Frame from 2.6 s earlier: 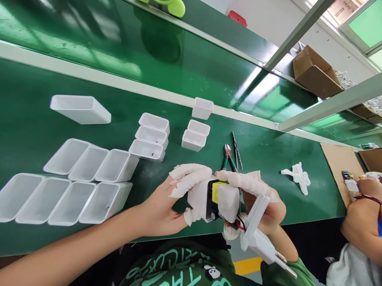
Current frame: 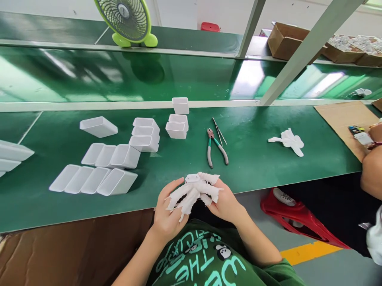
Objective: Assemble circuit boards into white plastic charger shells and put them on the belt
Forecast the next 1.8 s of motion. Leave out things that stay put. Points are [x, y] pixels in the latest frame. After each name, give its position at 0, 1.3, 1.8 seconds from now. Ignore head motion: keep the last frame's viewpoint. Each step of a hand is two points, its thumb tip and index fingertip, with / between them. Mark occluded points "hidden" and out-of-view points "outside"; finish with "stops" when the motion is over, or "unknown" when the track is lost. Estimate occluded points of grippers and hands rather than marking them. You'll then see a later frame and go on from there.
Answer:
white plastic charger shell: [193, 184] [202, 182] [192, 190]
circuit board with white plug cap: [193, 180] [201, 177] [206, 184]
left hand: [185, 198]/[190, 203] [163, 196]/[164, 191] [182, 212]/[172, 189]
right hand: [202, 194]/[192, 186] [205, 200]/[205, 183] [201, 196]/[206, 181]

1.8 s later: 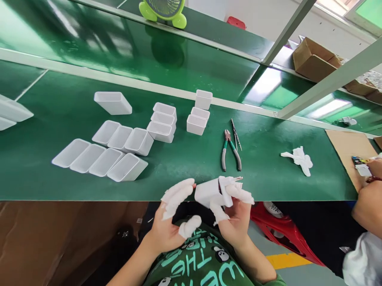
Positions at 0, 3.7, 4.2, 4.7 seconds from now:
white plastic charger shell: [208, 193] hidden hidden [201, 211]
circuit board with white plug cap: [224, 189] hidden hidden [211, 204]

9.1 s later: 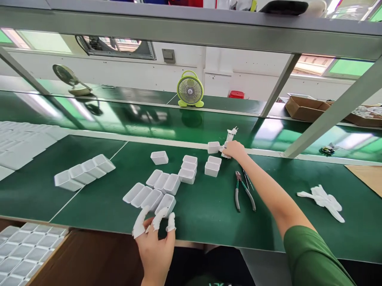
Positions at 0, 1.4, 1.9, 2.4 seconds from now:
white plastic charger shell: [165, 206] [224, 203] [221, 194] [214, 189]
circuit board with white plug cap: hidden hidden [236, 190] [237, 181]
left hand: [169, 216]/[167, 210] [219, 205]/[225, 189] [220, 201]/[225, 177] [218, 202]/[219, 176]

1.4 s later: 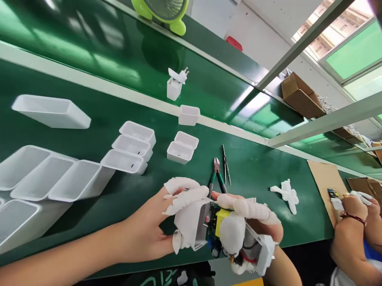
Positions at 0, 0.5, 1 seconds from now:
white plastic charger shell: [193, 223] [191, 220] [180, 212]
circuit board with white plug cap: hidden [223, 228] [230, 214]
left hand: [185, 226]/[199, 197] [188, 224]/[205, 190] [184, 236]/[194, 187]

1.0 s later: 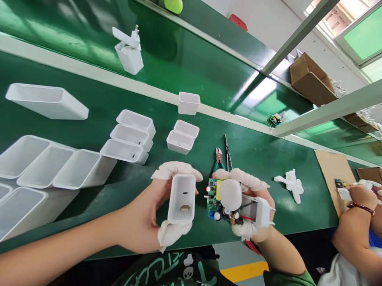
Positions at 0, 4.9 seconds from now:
white plastic charger shell: [182, 199] [183, 216]
left hand: [187, 222]/[196, 175] [193, 217]/[208, 185]

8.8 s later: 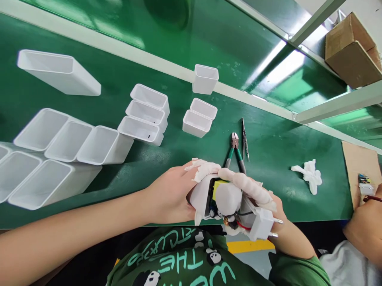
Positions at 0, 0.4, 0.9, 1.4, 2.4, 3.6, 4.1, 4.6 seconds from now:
white plastic charger shell: [203, 197] [204, 197] [207, 223] [219, 217] [223, 216] [219, 210] [218, 210] [217, 206]
circuit board with white plug cap: [229, 204] [227, 204] [215, 240] [214, 224] [218, 210] [220, 205] [218, 203] [217, 200]
left hand: [210, 199]/[225, 174] [212, 200]/[229, 171] [213, 254]/[241, 191] [193, 265]/[218, 220] unknown

